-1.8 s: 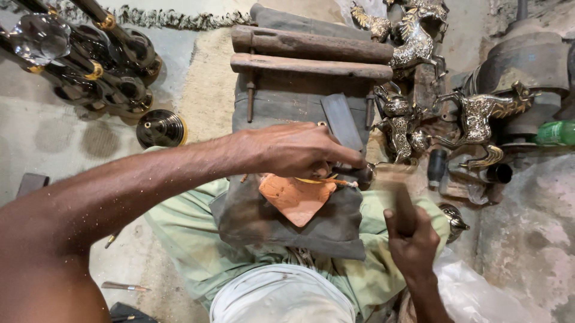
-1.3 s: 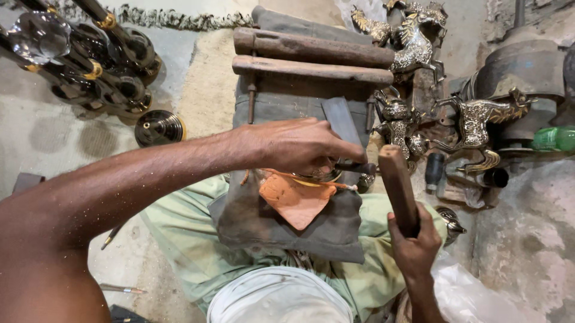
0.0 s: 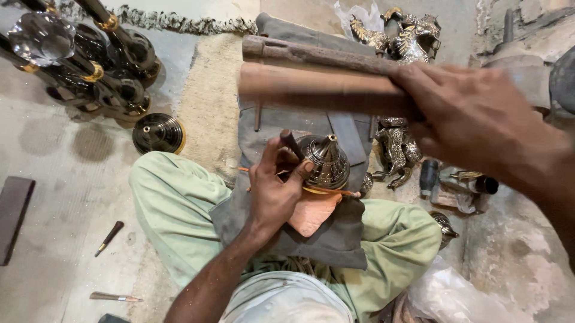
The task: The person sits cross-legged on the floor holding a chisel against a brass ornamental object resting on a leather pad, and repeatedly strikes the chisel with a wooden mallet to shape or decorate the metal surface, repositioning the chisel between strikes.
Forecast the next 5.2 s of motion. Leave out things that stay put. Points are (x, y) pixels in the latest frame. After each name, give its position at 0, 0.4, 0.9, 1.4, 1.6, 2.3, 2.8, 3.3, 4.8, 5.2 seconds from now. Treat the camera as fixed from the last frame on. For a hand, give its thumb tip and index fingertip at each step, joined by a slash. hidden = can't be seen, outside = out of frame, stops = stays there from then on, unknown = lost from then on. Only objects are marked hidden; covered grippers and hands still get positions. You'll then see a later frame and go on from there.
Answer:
wooden mallet stick: (359, 93) (382, 118) (437, 140) (426, 184) (412, 185) (411, 204) (450, 190) (436, 116) (435, 143) (446, 167)
dark metal chisel: (293, 148) (295, 152) (338, 150) (348, 162) (350, 163) (353, 167) (346, 171) (338, 145) (338, 147) (351, 158)
left hand: (310, 163)/(294, 142) (314, 159)/(312, 132) (319, 165)/(344, 136) (325, 171)/(357, 149) (329, 175)/(362, 149) (330, 173)/(369, 161) (326, 175)/(358, 167) (315, 159)/(345, 133) (325, 166)/(345, 132) (327, 168)/(355, 148)
right hand: (413, 115)/(401, 83) (429, 143)/(424, 94) (429, 187)/(440, 157) (419, 209)/(440, 189) (420, 215)/(442, 194) (410, 224)/(432, 204) (430, 199)/(458, 188) (453, 164)/(450, 126) (435, 191)/(451, 155) (432, 209)/(455, 177)

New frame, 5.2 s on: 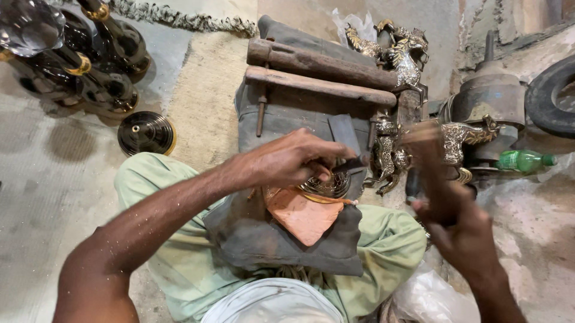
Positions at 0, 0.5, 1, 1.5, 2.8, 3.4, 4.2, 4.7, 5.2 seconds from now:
wooden mallet stick: (433, 175) (410, 214) (439, 194) (454, 132) (351, 81) (366, 131) (377, 139) (378, 145) (378, 120)
dark metal chisel: (349, 165) (347, 187) (347, 170) (340, 154) (286, 140) (309, 154) (302, 154) (332, 152) (315, 146)
left hand: (324, 174)/(352, 155) (315, 191)/(358, 181) (314, 168)/(354, 165) (315, 161)/(343, 147) (298, 159)/(288, 136) (314, 165)/(306, 143) (295, 163)/(297, 130) (305, 161)/(346, 136) (301, 159)/(323, 129)
right hand: (420, 215)/(442, 184) (409, 219)/(436, 211) (424, 208)/(449, 195) (439, 175)/(450, 141) (403, 106)/(383, 92) (403, 143)/(403, 117) (409, 155)/(403, 130) (380, 171)/(399, 154) (393, 151)/(402, 125)

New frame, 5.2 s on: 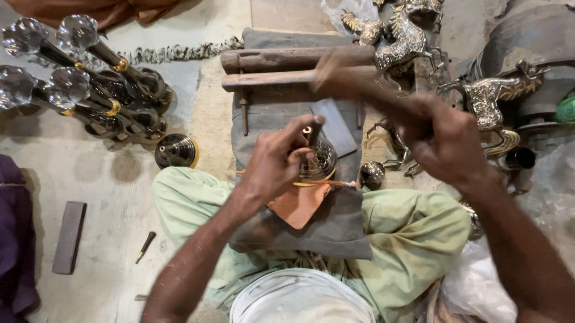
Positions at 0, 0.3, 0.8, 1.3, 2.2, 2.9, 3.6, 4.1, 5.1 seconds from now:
wooden mallet stick: (382, 97) (351, 102) (367, 104) (375, 102) (405, 135) (350, 75) (354, 57) (377, 70) (389, 107)
dark metal chisel: (314, 135) (294, 144) (290, 142) (296, 141) (329, 146) (292, 137) (296, 131) (304, 129) (320, 135)
left hand: (304, 149)/(317, 116) (305, 156)/(287, 129) (303, 154)/(281, 128) (296, 153)/(287, 125) (299, 157)/(338, 133) (301, 153)/(287, 123) (306, 147)/(291, 114) (304, 149)/(300, 114) (311, 146)/(327, 117)
right hand: (406, 127)/(409, 97) (408, 109)/(393, 82) (400, 98)/(385, 74) (407, 116)/(394, 81) (416, 148)/(434, 130) (410, 103)/(395, 78) (396, 97)/(383, 54) (416, 109)/(413, 86) (428, 117)/(427, 93)

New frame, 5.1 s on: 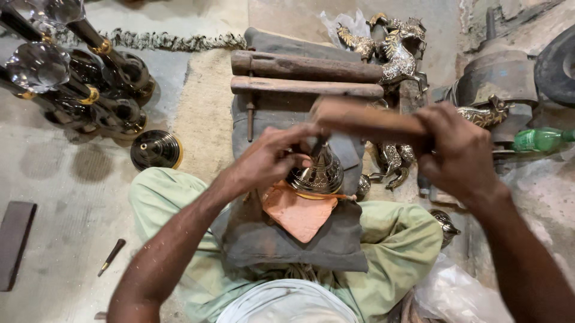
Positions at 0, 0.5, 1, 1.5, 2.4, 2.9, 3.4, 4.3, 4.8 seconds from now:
wooden mallet stick: (382, 124) (353, 77) (367, 91) (408, 112) (425, 92) (364, 89) (376, 110) (346, 167) (335, 147)
dark metal chisel: (318, 146) (289, 136) (294, 133) (307, 134) (321, 140) (293, 128) (247, 135) (269, 103) (265, 106)
left hand: (307, 156)/(327, 129) (301, 159)/(289, 128) (302, 155)/(293, 121) (306, 157)/(309, 117) (309, 154)/(325, 124) (301, 152)/(286, 116) (266, 152)/(248, 126) (286, 133)/(267, 123) (289, 132)/(270, 121)
right hand: (417, 136)/(419, 114) (408, 105)/(393, 75) (418, 97)/(407, 78) (441, 131)/(432, 102) (436, 134)/(446, 105) (427, 91)/(408, 74) (389, 152)/(399, 120) (331, 205)/(342, 190) (319, 195)/(330, 164)

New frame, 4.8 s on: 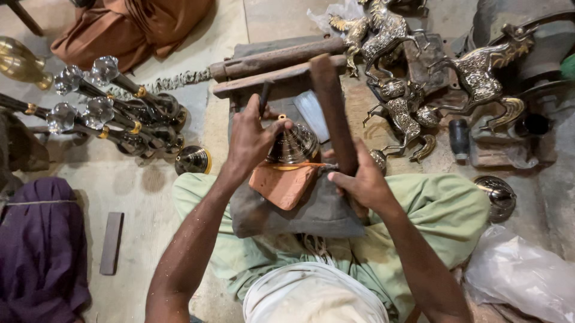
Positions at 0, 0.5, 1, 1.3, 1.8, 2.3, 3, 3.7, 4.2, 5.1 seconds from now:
wooden mallet stick: (338, 126) (325, 118) (347, 114) (348, 83) (357, 115) (403, 125) (382, 129) (353, 73) (329, 84) (385, 74)
dark metal chisel: (263, 100) (258, 118) (297, 121) (299, 122) (316, 127) (328, 139) (324, 128) (298, 124) (282, 137) (312, 125)
engraved brass cone ornament: (290, 144) (302, 144) stops
left hand: (290, 120)/(271, 113) (269, 142)/(269, 127) (303, 142)/(297, 110) (292, 142)/(297, 109) (301, 140)/(316, 116) (307, 149)/(332, 128) (309, 142)/(334, 115) (293, 144)/(297, 110) (296, 149)/(276, 127) (296, 144)/(313, 109)
right hand: (330, 174)/(338, 144) (322, 165)/(331, 144) (357, 155)/(362, 122) (373, 126)/(366, 88) (384, 142)/(383, 111) (380, 167)/(394, 148) (382, 161)/(397, 137) (396, 107)/(380, 73) (378, 84)/(358, 62) (397, 128)/(403, 107)

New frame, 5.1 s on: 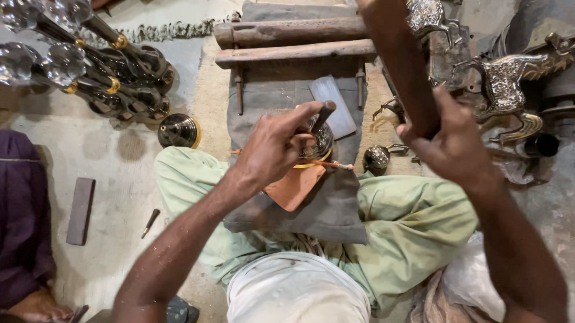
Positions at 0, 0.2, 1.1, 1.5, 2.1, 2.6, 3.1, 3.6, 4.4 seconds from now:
wooden mallet stick: (406, 72) (413, 95) (395, 165) (461, 150) (421, 63) (354, 70) (398, 73) (421, 120) (422, 190)
dark metal chisel: (322, 118) (333, 122) (338, 140) (346, 140) (322, 116) (292, 124) (322, 120) (339, 123) (353, 164)
left hand: (300, 136)/(326, 102) (305, 137)/(339, 108) (324, 158)/(352, 135) (318, 144)/(358, 127) (306, 135)/(322, 101) (304, 142)/(286, 111) (312, 135)/(324, 102) (311, 139)/(338, 110) (327, 165)/(366, 156)
right hand: (408, 132)/(418, 110) (400, 149)/(414, 131) (387, 187)/(413, 172) (406, 174)/(426, 164) (429, 118)/(435, 81) (418, 88)/(409, 59) (440, 112)/(445, 74) (442, 151)/(460, 124) (418, 202)/(439, 198)

